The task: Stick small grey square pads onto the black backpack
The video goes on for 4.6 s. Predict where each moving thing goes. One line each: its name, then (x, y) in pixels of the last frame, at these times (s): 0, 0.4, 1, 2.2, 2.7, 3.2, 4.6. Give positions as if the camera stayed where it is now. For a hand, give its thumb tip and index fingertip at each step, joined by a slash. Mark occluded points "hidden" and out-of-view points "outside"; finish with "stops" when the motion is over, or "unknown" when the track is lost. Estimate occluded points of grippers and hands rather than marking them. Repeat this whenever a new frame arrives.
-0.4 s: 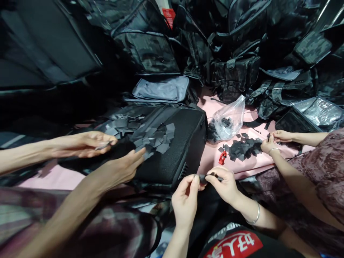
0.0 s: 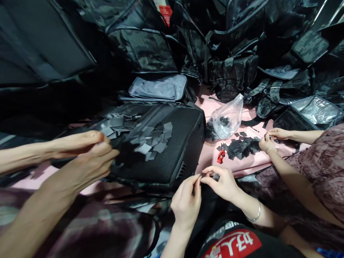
small grey square pad: (202, 175) (206, 176) (205, 177) hidden hidden (195, 185) (166, 223)
small dark grey square pad: hidden (217, 176) (215, 176) hidden hidden (233, 195) (222, 167)
right hand: (202, 178)/(202, 175) (202, 183)/(207, 182) (212, 177)/(214, 182) (204, 195)/(208, 195) unknown

